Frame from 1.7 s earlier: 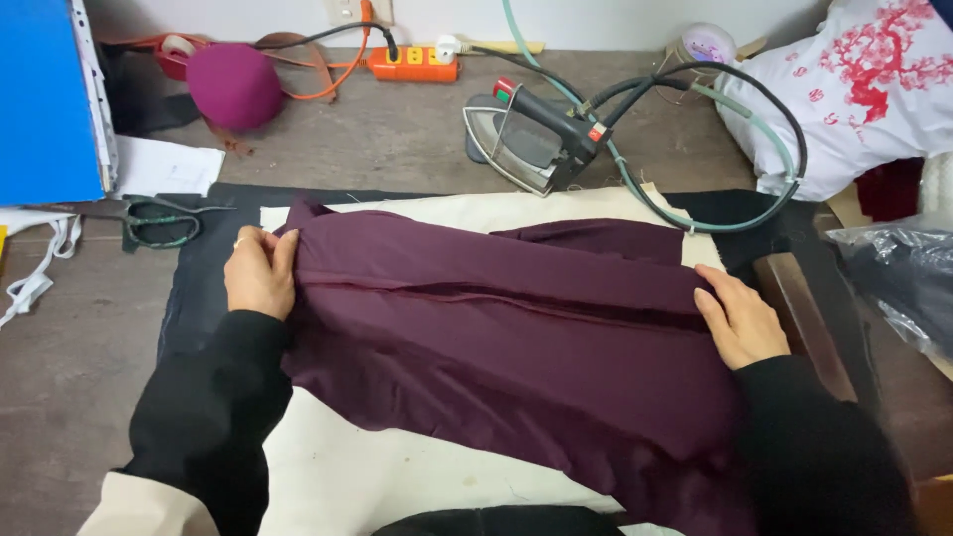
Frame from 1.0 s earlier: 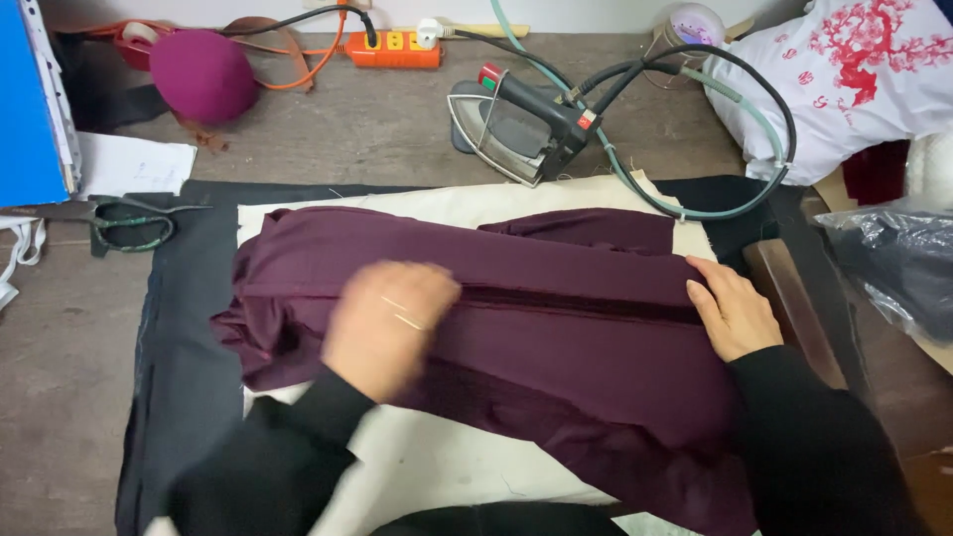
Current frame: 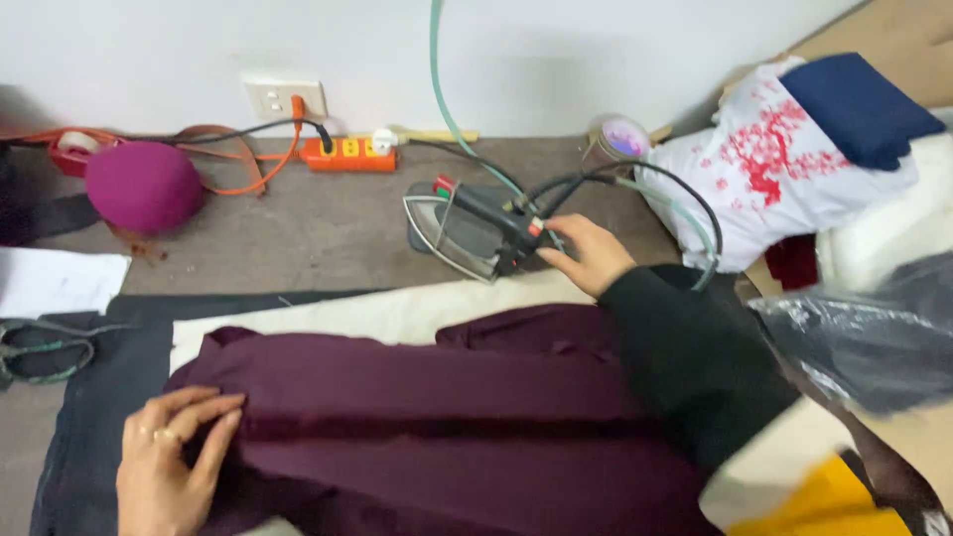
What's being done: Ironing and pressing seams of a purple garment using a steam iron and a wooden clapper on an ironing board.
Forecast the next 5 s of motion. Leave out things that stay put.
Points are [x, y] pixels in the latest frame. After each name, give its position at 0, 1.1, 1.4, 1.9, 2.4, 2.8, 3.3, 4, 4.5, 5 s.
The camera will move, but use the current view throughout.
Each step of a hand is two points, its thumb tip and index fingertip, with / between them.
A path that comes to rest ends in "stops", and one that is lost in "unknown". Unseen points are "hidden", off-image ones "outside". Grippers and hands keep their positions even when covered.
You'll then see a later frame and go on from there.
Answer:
steam iron: [474, 229] [755, 417] [790, 486] [681, 467] [652, 461] [567, 471] [401, 487] [324, 483] [697, 468] [591, 295]
left hand: [234, 418]/[237, 400] [242, 447]/[264, 421] [256, 446]/[280, 423] [239, 469]/[277, 435] [411, 528]/[428, 527] [288, 490]/[296, 444] [215, 477]/[230, 433] [113, 491]/[126, 459] [228, 421]/[221, 386] [230, 413]/[229, 385]
right hand: [543, 254]/[546, 227] [787, 378]/[855, 410] [807, 454]/[871, 491] [688, 453]/[767, 474] [660, 455]/[726, 465] [563, 468]/[621, 464] [364, 479]/[453, 479] [258, 499]/[361, 432] [704, 439]/[736, 450] [574, 249]/[619, 271]

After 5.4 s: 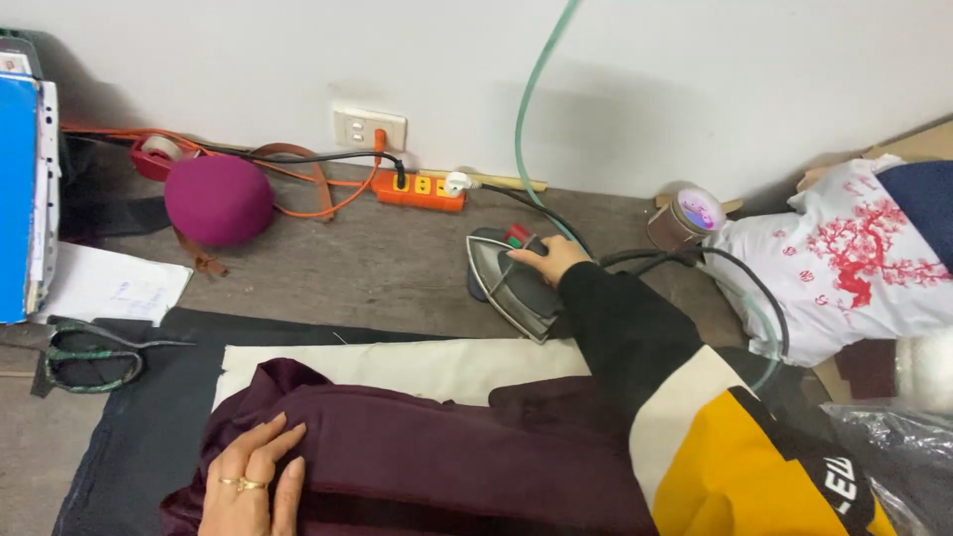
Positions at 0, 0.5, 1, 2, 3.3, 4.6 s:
purple garment: [439, 476] [439, 476] [439, 476] [439, 476] [439, 476] [494, 485]
steam iron: [521, 280] [538, 294] stops
left hand: [296, 462]/[301, 428] [295, 466]/[295, 428] [304, 528]/[287, 475] outside/[231, 501] [481, 497]/[469, 423] unknown
right hand: [510, 251]/[541, 273] [765, 468]/[796, 445] outside/[849, 506] [488, 529]/[482, 448] outside/[806, 524] outside

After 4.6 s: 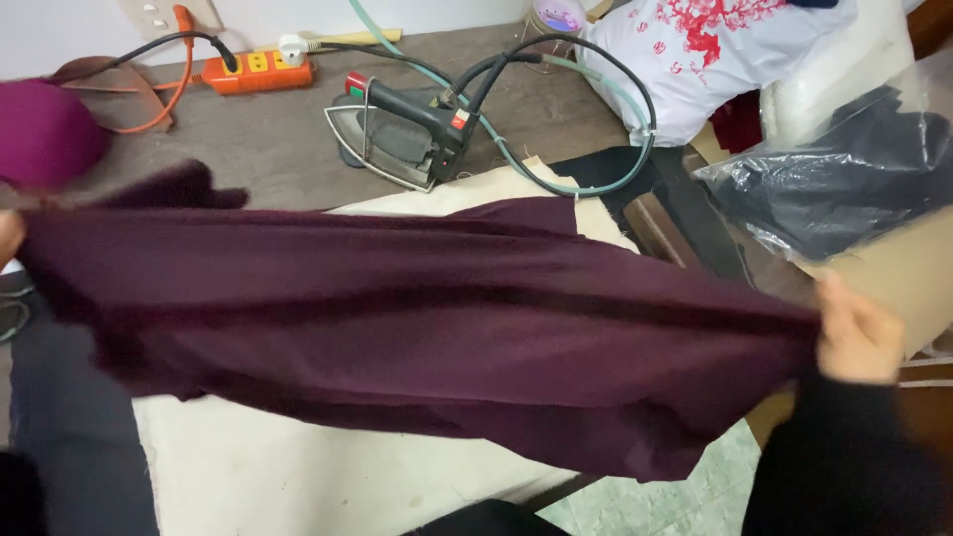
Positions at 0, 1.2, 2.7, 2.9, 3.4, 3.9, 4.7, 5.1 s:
purple garment: [424, 328] [427, 345] [405, 332] [412, 332] [419, 336] [427, 341] [420, 357] [420, 357]
right hand: [822, 277]/[808, 305] [658, 212]/[662, 234] [682, 406]/[697, 413] [622, 419]/[637, 408] [684, 431]/[685, 425] [679, 329]/[667, 292] [377, 110]/[398, 108] [394, 99]/[444, 118]

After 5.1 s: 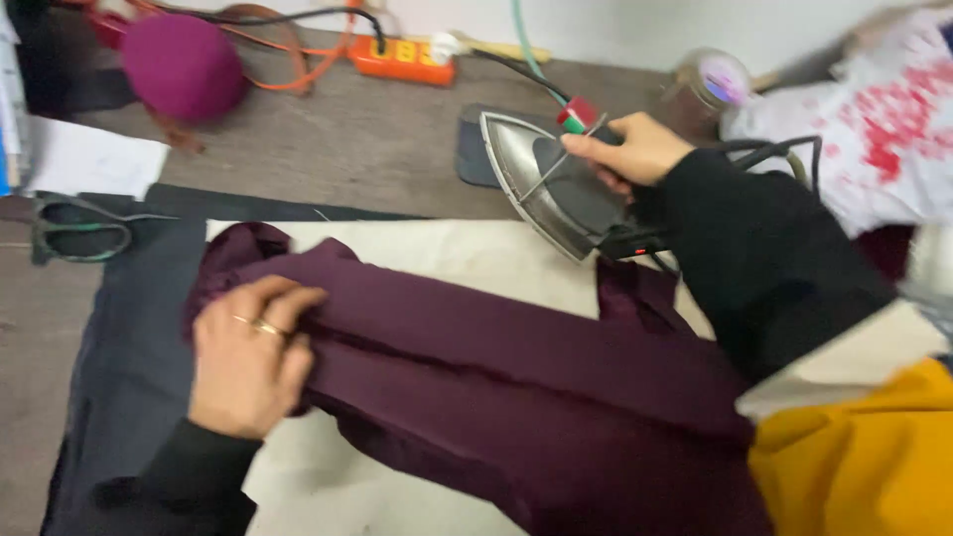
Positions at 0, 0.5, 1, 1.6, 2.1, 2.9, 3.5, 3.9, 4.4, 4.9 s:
steam iron: [566, 182] [830, 488] [781, 510] [624, 453] [431, 408] [268, 385] [728, 462] [648, 274] [495, 162] [524, 173]
wooden clapper: [809, 419] [809, 419] [809, 419] [809, 419] [809, 419] [809, 419] [809, 419] [809, 419] [794, 397] [782, 378]
left hand: [301, 336]/[318, 293] [460, 422]/[500, 370] [492, 424]/[520, 377] [382, 397]/[400, 346] [259, 348]/[262, 300] [95, 389]/[85, 343] [236, 325]/[232, 280] [226, 331]/[221, 284] [131, 381]/[126, 347] [310, 334]/[299, 282]
right hand: [561, 138]/[606, 172] [866, 457]/[908, 494] [799, 491]/[818, 509] [621, 430]/[674, 440] [401, 383]/[486, 378] [168, 361]/[308, 307] [735, 422]/[778, 457] [641, 202]/[705, 238] [484, 128]/[531, 138] [769, 383]/[799, 365]

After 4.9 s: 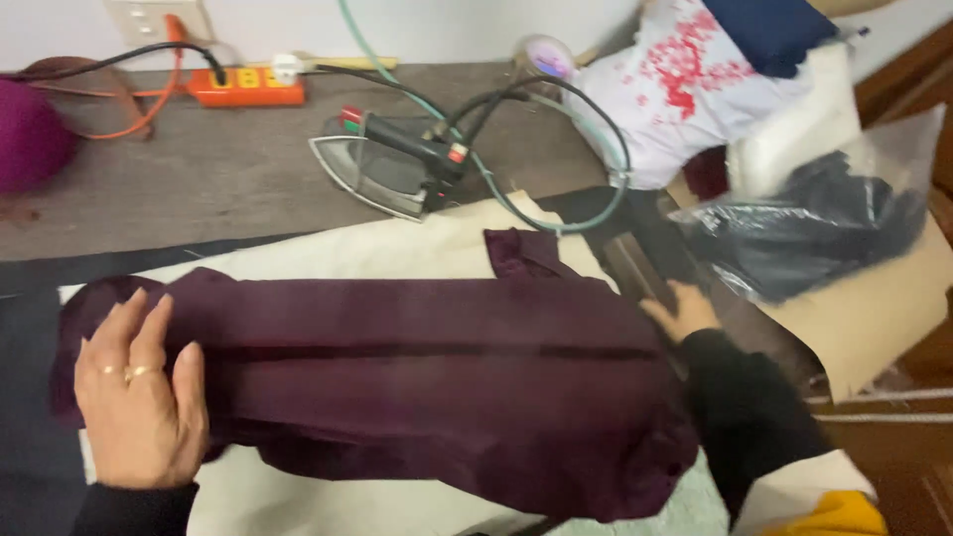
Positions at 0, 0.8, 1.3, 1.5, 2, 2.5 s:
wooden clapper: [649, 289] [687, 315] [545, 371] [460, 364] [249, 358] [230, 314]
left hand: [187, 351]/[161, 302] [202, 377]/[177, 334] [299, 392]/[292, 335] [236, 397]/[208, 341] [30, 448]/outside [106, 402]/[96, 354]
right hand: [645, 298]/[665, 278] [685, 353]/[702, 299] [567, 380]/[550, 323] [506, 377]/[485, 314] [353, 371]/[309, 308] [297, 330]/[282, 252]

